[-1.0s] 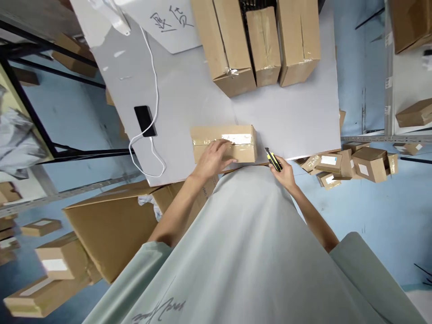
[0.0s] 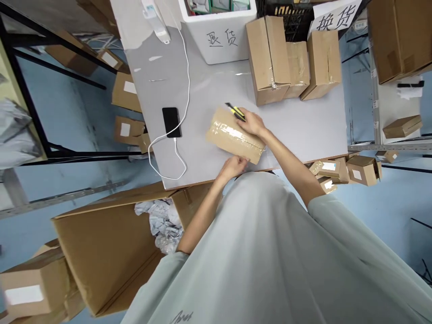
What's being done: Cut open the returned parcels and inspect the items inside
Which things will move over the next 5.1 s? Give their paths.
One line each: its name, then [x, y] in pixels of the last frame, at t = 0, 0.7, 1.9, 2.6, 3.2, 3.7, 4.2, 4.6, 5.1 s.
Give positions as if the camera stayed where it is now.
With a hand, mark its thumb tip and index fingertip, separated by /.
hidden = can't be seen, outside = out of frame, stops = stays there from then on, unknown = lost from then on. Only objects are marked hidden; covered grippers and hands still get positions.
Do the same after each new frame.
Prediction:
small cardboard parcel box: [236, 136] [234, 142] [235, 143] [235, 144] [237, 144] [239, 146] stops
yellow and black utility knife: [237, 112] [276, 142] [271, 141] [273, 145] [273, 146] [272, 153] stops
right hand: [236, 121]/[236, 112] [271, 147]/[270, 139] [269, 148]/[266, 138] [274, 151]/[266, 143] [274, 153]/[266, 144] [272, 159]/[266, 150] stops

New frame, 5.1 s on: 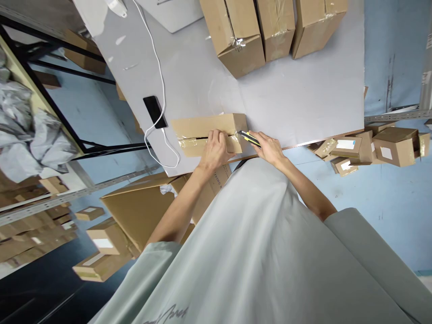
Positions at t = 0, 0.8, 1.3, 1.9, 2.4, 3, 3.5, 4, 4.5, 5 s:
small cardboard parcel box: [209, 135] [195, 137] [100, 179] [75, 173] [130, 136] [156, 129] [161, 132] [117, 139] [67, 155] [123, 135]
yellow and black utility knife: [250, 139] [259, 144] [223, 126] [230, 121] [252, 110] [281, 99] [283, 111] [286, 124] stops
dark book with gold title: hidden hidden [211, 155] [213, 133] [221, 118] [222, 121] [222, 124] [218, 126] [221, 129] [222, 124]
left hand: [240, 153]/[228, 137] [238, 154]/[229, 132] [199, 158]/[186, 149] [193, 146]/[175, 124] [200, 132]/[197, 126] [207, 139]/[183, 132] [214, 129]/[196, 114] [178, 131]/[181, 127] [198, 141]/[192, 128] [220, 137]/[195, 98]
right hand: [255, 144]/[248, 133] [260, 149]/[258, 138] [227, 138]/[227, 119] [230, 125]/[240, 111] [251, 97]/[252, 107] [280, 102]/[284, 103] [272, 114]/[280, 104] [239, 132]/[250, 112] [266, 122]/[270, 105] [246, 134]/[236, 111]

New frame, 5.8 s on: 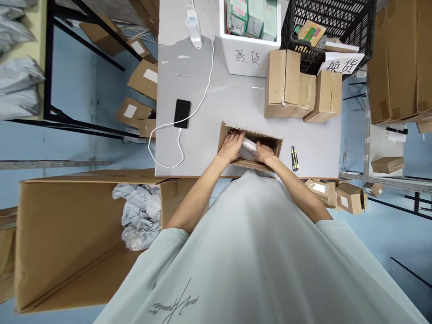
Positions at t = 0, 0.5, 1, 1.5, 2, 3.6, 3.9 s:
small cardboard parcel box: [250, 148] [250, 148] [250, 148] [244, 148] [255, 150] [336, 149] [335, 148]
dark book with gold title: [248, 148] [250, 147] [214, 127] [194, 140] [207, 145] [222, 144] [222, 144]
white foam wrapping sheet: [249, 148] [252, 148] [218, 141] [195, 146] [207, 150] [221, 149] [221, 149]
clear plastic bag: hidden hidden [216, 127] [196, 138] [209, 144] [224, 143] [224, 143]
left hand: [238, 153]/[243, 130] [237, 145]/[239, 130] [204, 153]/[211, 144] [188, 150]/[190, 147] [212, 146]/[208, 138] [308, 130]/[319, 124] [319, 129]/[323, 126]
right hand: [257, 157]/[258, 144] [266, 159]/[263, 152] [224, 143]/[232, 139] [250, 156]/[254, 153] [281, 159]/[295, 152] [365, 163]/[358, 165] [359, 163]/[354, 162]

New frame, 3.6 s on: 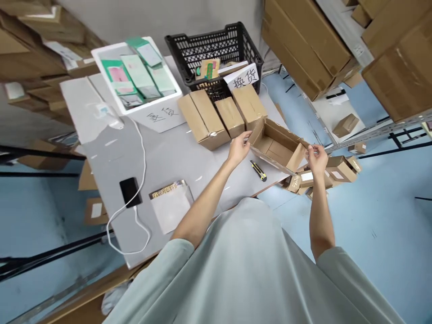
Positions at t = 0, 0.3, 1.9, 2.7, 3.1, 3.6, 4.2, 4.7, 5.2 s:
dark book with gold title: [171, 205] [171, 205] [202, 190] [214, 181] [214, 181] [215, 181] [218, 180] [217, 180] [228, 169]
white foam wrapping sheet: [173, 210] [173, 210] [185, 201] [198, 188] [193, 191] [169, 207] [131, 222] [122, 221] [122, 221]
clear plastic bag: [173, 202] [173, 202] [202, 188] [213, 179] [213, 179] [215, 181] [218, 179] [216, 180] [228, 169]
left hand: [246, 144]/[252, 133] [258, 136]/[261, 130] [204, 206]/[200, 198] [212, 193]/[209, 193] [212, 191]/[207, 190] [193, 203]/[192, 200] [206, 196]/[203, 192] [214, 185]/[210, 190] [220, 176]/[227, 178]
right hand: [310, 145]/[309, 147] [309, 145]/[308, 144] [220, 188]/[220, 187] [218, 193]/[217, 187] [221, 189]/[220, 183] [221, 187]/[221, 183] [226, 188]/[227, 180] [225, 187]/[227, 176] [226, 182]/[229, 170]

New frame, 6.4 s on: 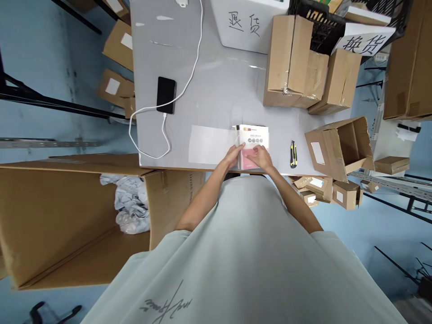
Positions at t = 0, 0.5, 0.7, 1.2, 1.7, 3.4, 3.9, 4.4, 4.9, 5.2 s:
pink and white book: [254, 147] [256, 147] [257, 147] [258, 147] [256, 141] [237, 121] stops
dark book with gold title: [240, 144] [240, 146] [241, 146] [242, 146] [238, 138] [222, 112] stops
white foam wrapping sheet: [211, 146] [211, 146] [211, 146] [211, 146] [211, 146] [263, 153] [308, 170] [330, 159] [346, 156] [372, 144]
clear plastic bag: [250, 146] [253, 147] [254, 147] [278, 150] [277, 143] [292, 161] hidden hidden hidden hidden
left hand: [248, 142]/[247, 145] [236, 136]/[245, 142] [237, 136]/[246, 144] [252, 149]/[243, 146] [249, 144]/[240, 141] [247, 159]/[247, 144] [291, 172]/[290, 151] [300, 159]/[297, 136] [318, 165]/[318, 156] [330, 169]/[336, 161]
right hand: [248, 154]/[252, 150] [261, 151]/[259, 152] [249, 155]/[251, 155] [286, 152]/[287, 152] [281, 153]/[284, 144] [281, 167]/[284, 152] [296, 168]/[295, 159] [317, 162]/[314, 154] [316, 164]/[320, 158] [350, 151]/[353, 148]

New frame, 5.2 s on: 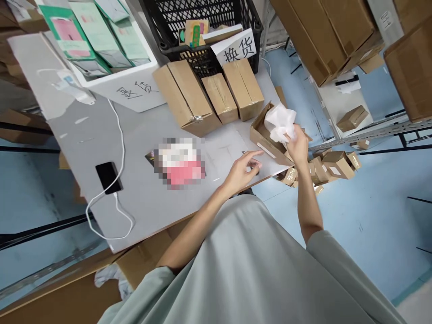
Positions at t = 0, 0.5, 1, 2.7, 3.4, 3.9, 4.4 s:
pink and white book: [181, 163] [183, 160] [190, 157] [200, 176] [189, 174] [215, 165] [198, 174]
white foam wrapping sheet: [280, 122] [265, 132] [242, 143] stops
left hand: [261, 165]/[265, 155] [191, 175]/[189, 170] [181, 181]/[179, 176] [141, 204]/[164, 187] [124, 206]/[144, 191] [136, 193]/[147, 180] [129, 198]/[152, 187]
right hand: [282, 134]/[285, 130] [272, 132]/[277, 123] [196, 173]/[199, 168] unknown

